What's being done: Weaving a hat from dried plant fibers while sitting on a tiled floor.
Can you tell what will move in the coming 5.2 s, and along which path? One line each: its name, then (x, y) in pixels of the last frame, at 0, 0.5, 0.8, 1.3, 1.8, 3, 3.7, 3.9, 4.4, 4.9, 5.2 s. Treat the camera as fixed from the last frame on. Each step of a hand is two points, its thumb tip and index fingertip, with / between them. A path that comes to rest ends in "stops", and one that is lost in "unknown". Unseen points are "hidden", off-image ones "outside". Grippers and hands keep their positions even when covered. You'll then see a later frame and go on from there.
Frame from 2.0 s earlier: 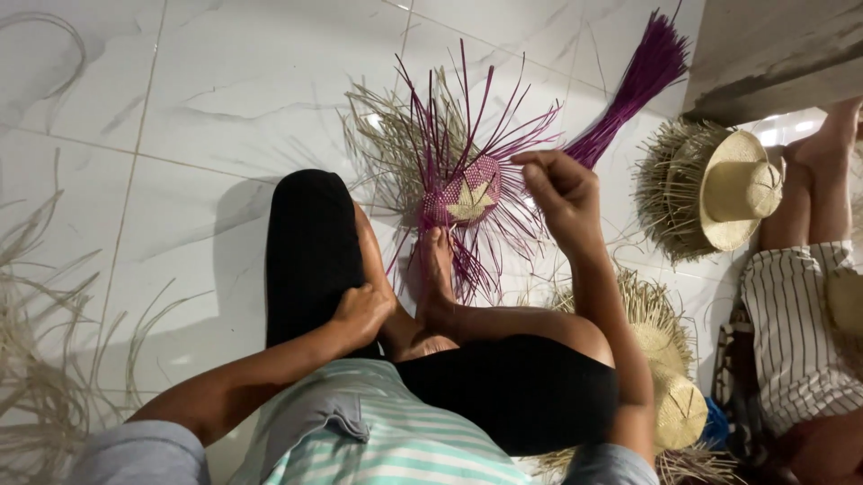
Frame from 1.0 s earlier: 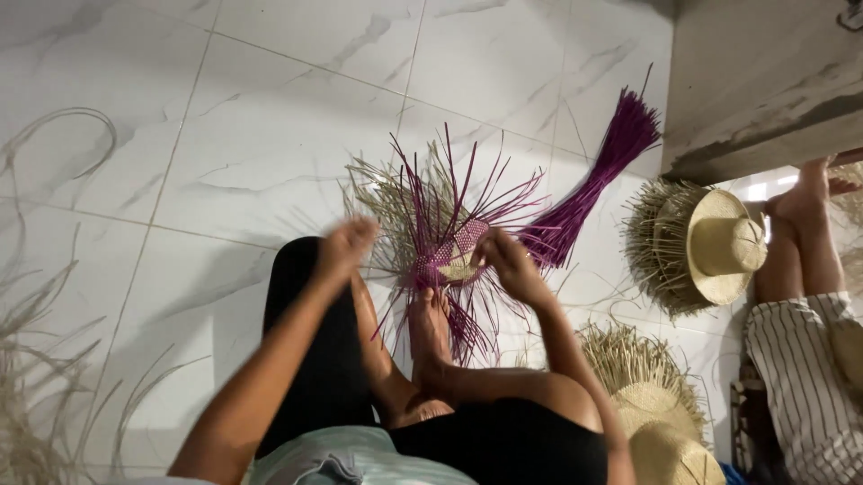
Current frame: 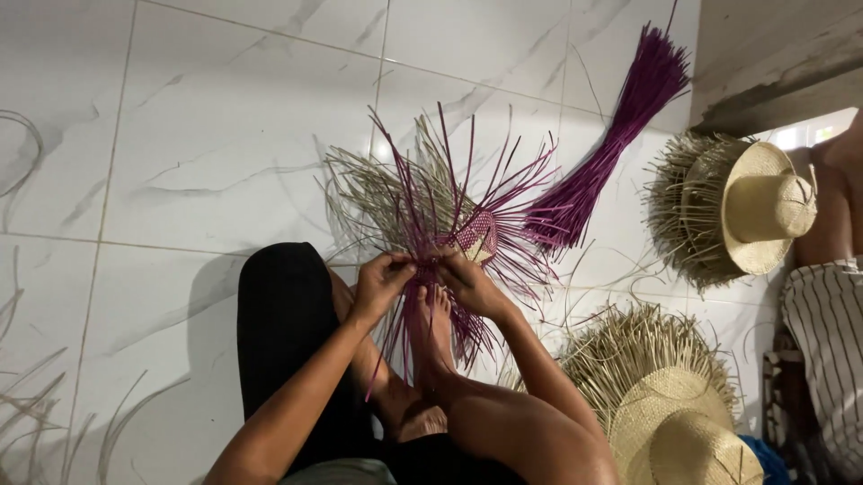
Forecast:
partly woven purple and straw hat: (454, 241) (452, 244) (450, 247) (441, 242) (439, 247) (435, 232) (447, 233) (448, 235) stops
single pale straw strand: hidden (468, 278) (458, 278) (372, 264) (361, 265) (347, 257) (417, 257) (420, 260) (416, 266) (416, 266) hidden
left hand: (416, 268)/(411, 260) (447, 266)/(426, 253) (456, 274)/(426, 256) (417, 284)/(398, 265) (408, 259)/(406, 258) (390, 265)/(389, 260) (409, 261)/(409, 256) (413, 268)/(414, 263) stops
right hand: (439, 275)/(428, 263) (510, 308)/(481, 282) (499, 286)/(479, 288) (418, 269)/(419, 282) (422, 281)/(422, 282) (427, 249)/(432, 245) (438, 253)/(442, 249) (441, 255)/(446, 252) (461, 279)/(456, 278) (455, 271)/(450, 271) (449, 272)/(442, 268)

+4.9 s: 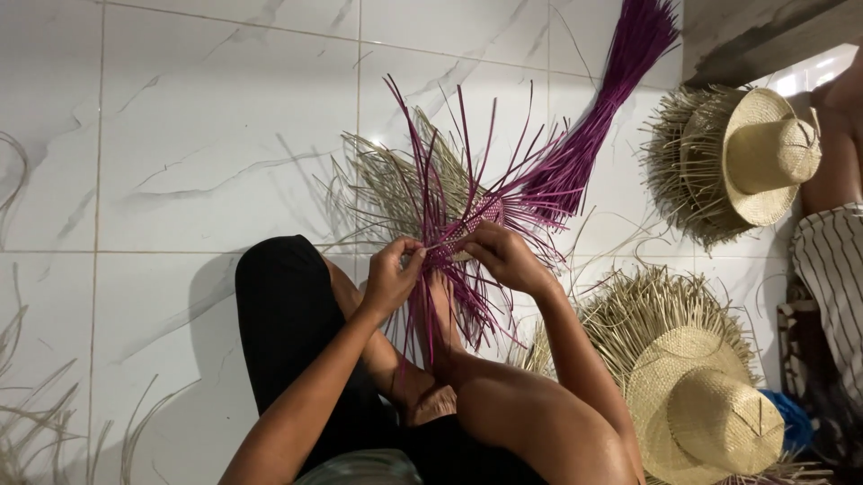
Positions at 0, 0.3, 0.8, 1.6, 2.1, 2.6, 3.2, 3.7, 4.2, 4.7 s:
partly woven purple and straw hat: (461, 224) (460, 221) (459, 222) (462, 221) (462, 218) (463, 217) (462, 219) (465, 219) (472, 212) (473, 210)
right hand: (466, 251)/(461, 251) (460, 253)/(453, 249) (460, 251)/(453, 247) (453, 255)/(451, 248) (448, 248)/(450, 242) (441, 244)/(451, 243) (455, 242)/(463, 241) (463, 239)/(468, 235) (436, 243)/(442, 231) (429, 250)/(439, 246)

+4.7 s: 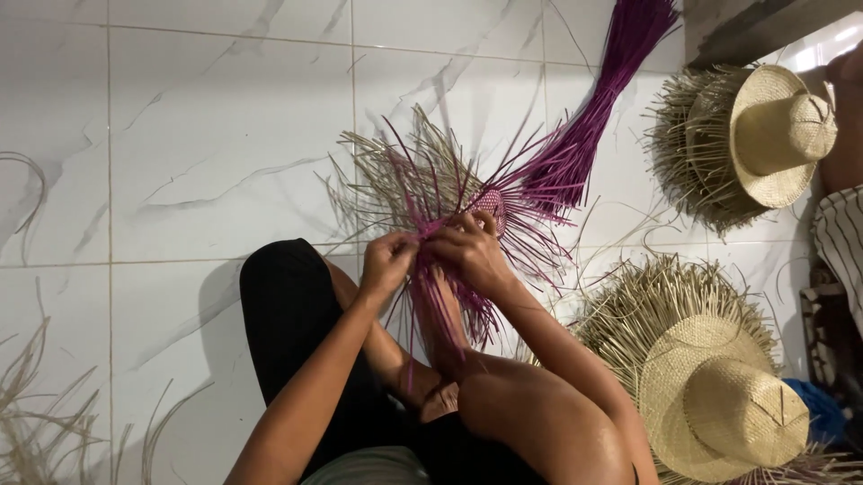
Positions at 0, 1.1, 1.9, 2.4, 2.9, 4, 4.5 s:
left hand: (418, 247)/(421, 242) (430, 248)/(429, 242) (432, 244)/(430, 243) (436, 241)/(435, 245) (437, 244)/(437, 246) (443, 244)/(436, 250) (444, 246)/(437, 253)
right hand: (421, 254)/(431, 250) (430, 244)/(443, 244) (436, 252)/(442, 248) (439, 252)/(442, 250) (440, 241)/(450, 239) (474, 254)/(478, 251) (448, 286)/(451, 288)

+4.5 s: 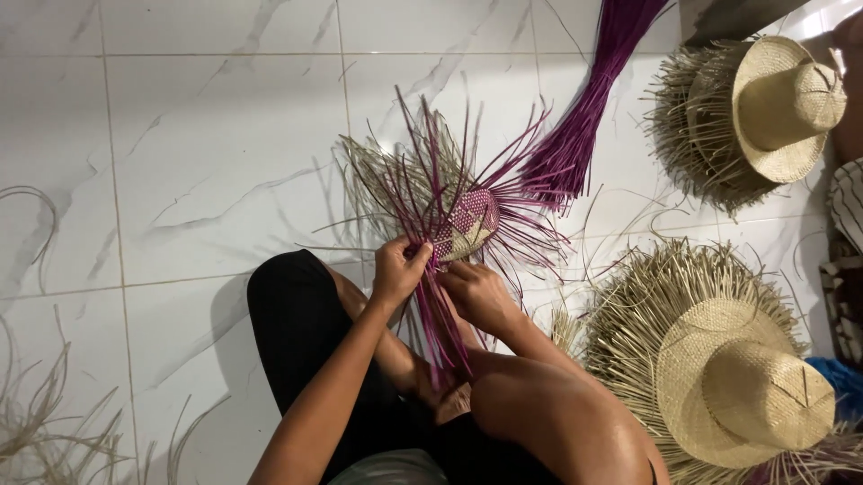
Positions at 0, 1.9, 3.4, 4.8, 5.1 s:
partly woven purple and straw hat: (460, 226) (455, 229) (438, 229) (436, 218) (438, 216)
left hand: (434, 248)/(428, 255) (419, 259)/(413, 258) (395, 259)/(392, 252) (393, 249)/(395, 251) (395, 251)/(389, 249)
right hand: (442, 287)/(445, 289) (388, 310)/(384, 309) (456, 245)/(462, 242) (396, 263)/(406, 259) (407, 238)/(415, 234)

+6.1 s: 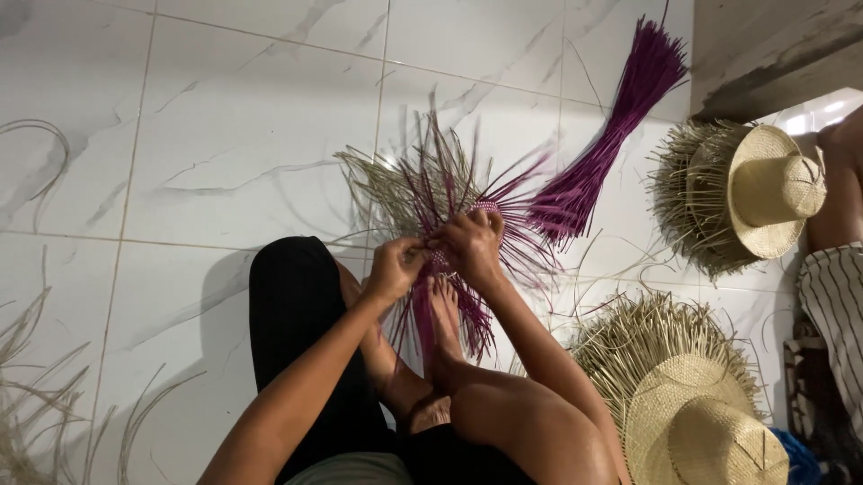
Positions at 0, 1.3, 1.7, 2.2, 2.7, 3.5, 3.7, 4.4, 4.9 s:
partly woven purple and straw hat: (462, 222) (465, 221) (468, 221) (475, 224) (476, 234) (483, 234) stops
left hand: (431, 255)/(430, 250) (433, 252)/(432, 250) (438, 254)/(433, 254) (437, 247)/(435, 254) (435, 248)/(429, 252) (460, 254)/(458, 261) (460, 256)/(457, 263) (462, 253)/(458, 259) (456, 252)/(443, 264)
right hand: (431, 239)/(435, 239) (436, 245)/(446, 241) (442, 242)/(444, 244) (444, 252)/(455, 254) (424, 283)/(415, 272) (490, 260)/(490, 250) (483, 257)/(491, 248) (487, 245)/(481, 249) (461, 225)/(457, 226)

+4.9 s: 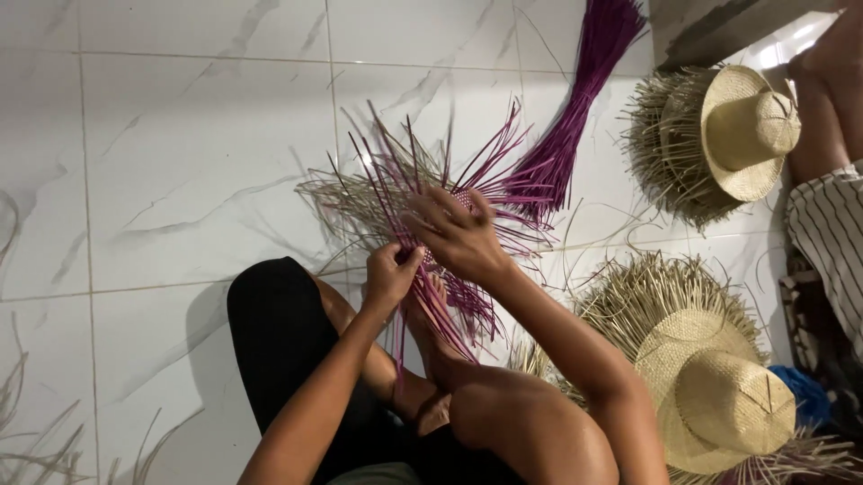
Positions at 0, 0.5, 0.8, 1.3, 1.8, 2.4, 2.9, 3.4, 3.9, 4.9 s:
partly woven purple and straw hat: (449, 222) (441, 213) (446, 228) (438, 239) (439, 218) (437, 218) (442, 225) (437, 229) (437, 228) (430, 221)
left hand: (422, 249)/(411, 263) (419, 247)/(416, 260) (418, 248)/(415, 258) (429, 256)/(420, 264) (414, 250)/(406, 254) (415, 248)/(410, 253) (405, 240)/(399, 257) (397, 268)/(391, 261) (393, 258)/(393, 256) (387, 255)/(392, 254)
right hand: (416, 224)/(412, 226) (417, 244)/(424, 235) (428, 287)/(430, 291) (423, 209)/(428, 206) (418, 241)/(420, 239) (415, 244)/(414, 236) (425, 258)/(430, 261) (421, 265)/(421, 271) (426, 271)/(420, 253) (392, 258)/(399, 258)

